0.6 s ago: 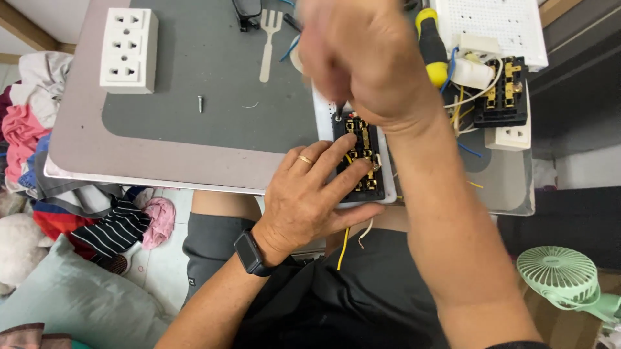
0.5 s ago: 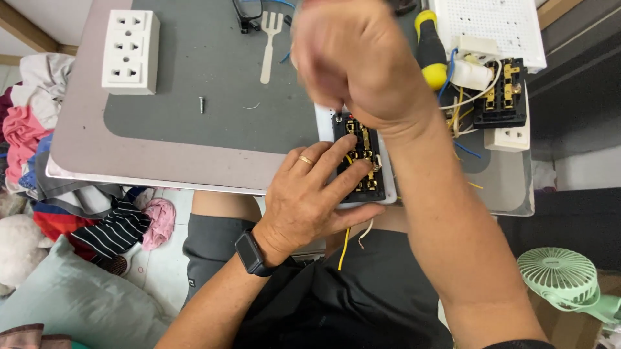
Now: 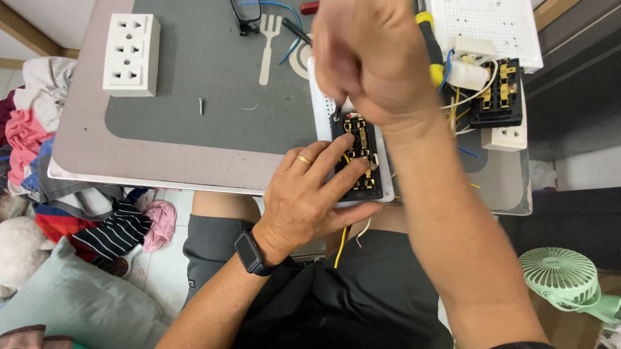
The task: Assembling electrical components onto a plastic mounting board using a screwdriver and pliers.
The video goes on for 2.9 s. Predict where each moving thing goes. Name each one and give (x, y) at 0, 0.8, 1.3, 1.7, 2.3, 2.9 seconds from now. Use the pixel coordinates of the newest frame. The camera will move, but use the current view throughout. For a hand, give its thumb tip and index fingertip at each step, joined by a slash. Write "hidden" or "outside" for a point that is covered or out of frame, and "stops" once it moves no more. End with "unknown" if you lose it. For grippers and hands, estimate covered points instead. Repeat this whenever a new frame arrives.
blue-handled screwdriver: (339, 109) (347, 106) (352, 105) (362, 46) (367, 71) (361, 81)
right hand: (348, 25)/(336, 76) (327, 29)/(326, 71) outside/(351, 58) (325, 7)/(309, 33) (340, 41)/(345, 27) (371, 64)/(333, 47)

